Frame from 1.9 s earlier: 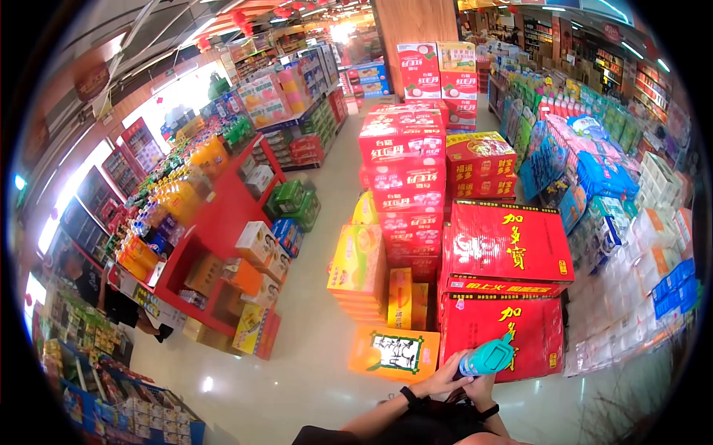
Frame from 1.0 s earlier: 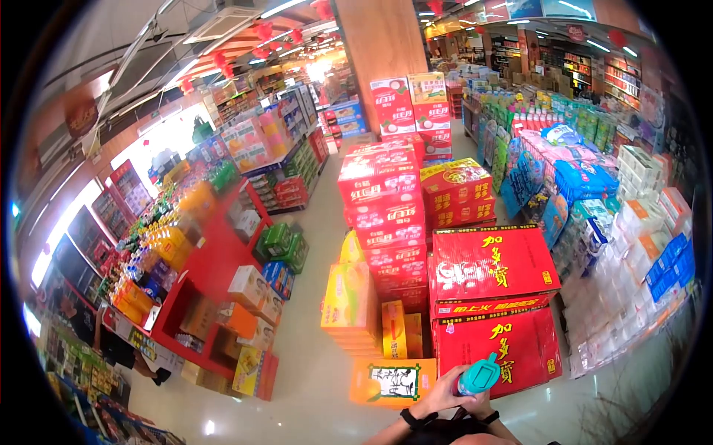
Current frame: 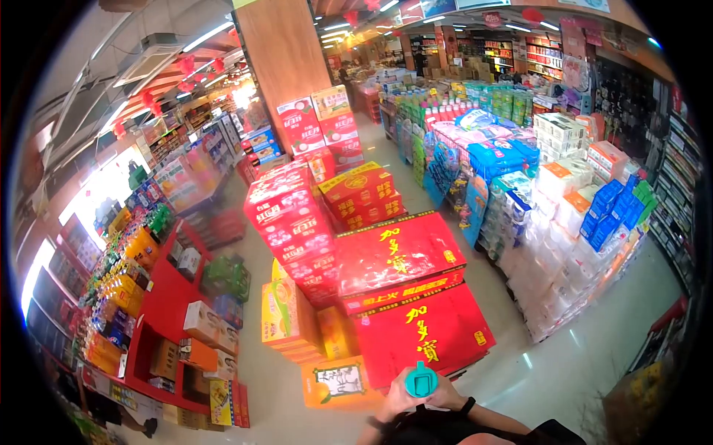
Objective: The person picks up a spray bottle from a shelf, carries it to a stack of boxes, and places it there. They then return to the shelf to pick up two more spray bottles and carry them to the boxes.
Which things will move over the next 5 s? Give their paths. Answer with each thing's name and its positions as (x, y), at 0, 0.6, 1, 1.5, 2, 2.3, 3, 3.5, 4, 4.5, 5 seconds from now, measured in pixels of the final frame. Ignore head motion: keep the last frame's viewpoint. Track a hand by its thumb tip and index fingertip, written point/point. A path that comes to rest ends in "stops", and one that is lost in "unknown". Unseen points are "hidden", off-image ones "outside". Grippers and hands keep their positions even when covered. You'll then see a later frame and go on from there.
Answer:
teal spray bottle: (421, 383) (513, 381) (571, 390) (619, 372) (633, 382) (638, 407) hidden hidden hidden hidden hidden
left hand: (432, 394)/(423, 372) (525, 398)/(522, 368) (571, 404)/(576, 381) (614, 380)/(620, 364) (630, 384)/(637, 375) (636, 406)/(647, 400) unknown
right hand: (416, 395)/(415, 373) (498, 403)/(506, 384) (559, 399)/(575, 379) (612, 372)/(625, 363) (626, 376)/(632, 376) (632, 398)/(638, 398) unknown

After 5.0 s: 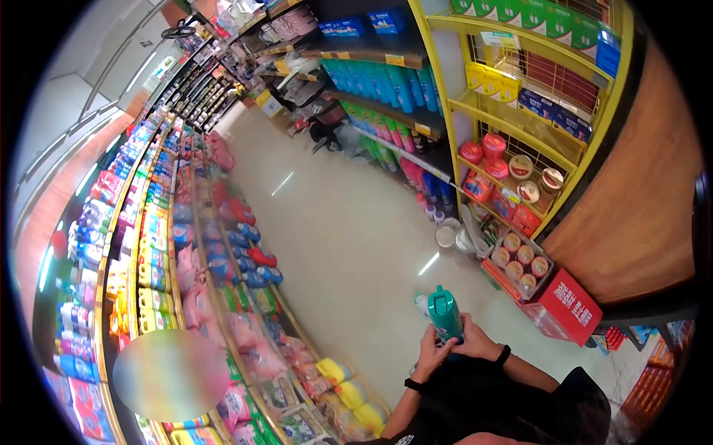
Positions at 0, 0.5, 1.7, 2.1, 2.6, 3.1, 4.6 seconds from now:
teal spray bottle: (446, 317) (396, 240) (412, 129) (421, 115) (412, 100) hidden hidden
left hand: (456, 334)/(444, 320) (403, 253)/(395, 243) (397, 165)/(398, 150) (407, 146)/(411, 132) (403, 115)/(410, 102) (403, 118)/(415, 105) (391, 211)/(415, 221)
right hand: (446, 346)/(456, 310) (396, 264)/(405, 238) (399, 136)/(417, 128) (412, 119)/(430, 113) (409, 96)/(419, 95) (412, 100)/(423, 97) (412, 217)/(416, 220)

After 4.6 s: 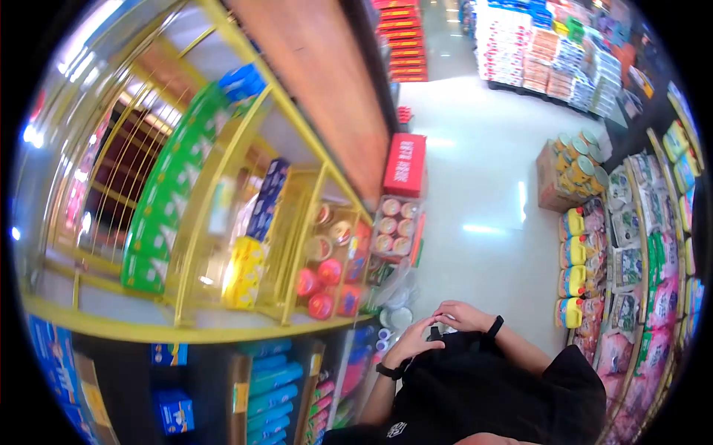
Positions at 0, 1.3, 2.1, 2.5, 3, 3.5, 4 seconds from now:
left hand: (443, 342)/(438, 316) (531, 173)/(530, 164) (539, 100)/(536, 98) (537, 92)/(535, 91) (534, 62)/(533, 64) (527, 54)/(526, 55) (531, 41)/(529, 42)
right hand: (439, 317)/(436, 315) (528, 161)/(527, 162) (532, 101)/(531, 100) (531, 93)/(530, 93) (531, 67)/(531, 67) (527, 59)/(527, 60) (533, 46)/(532, 46)

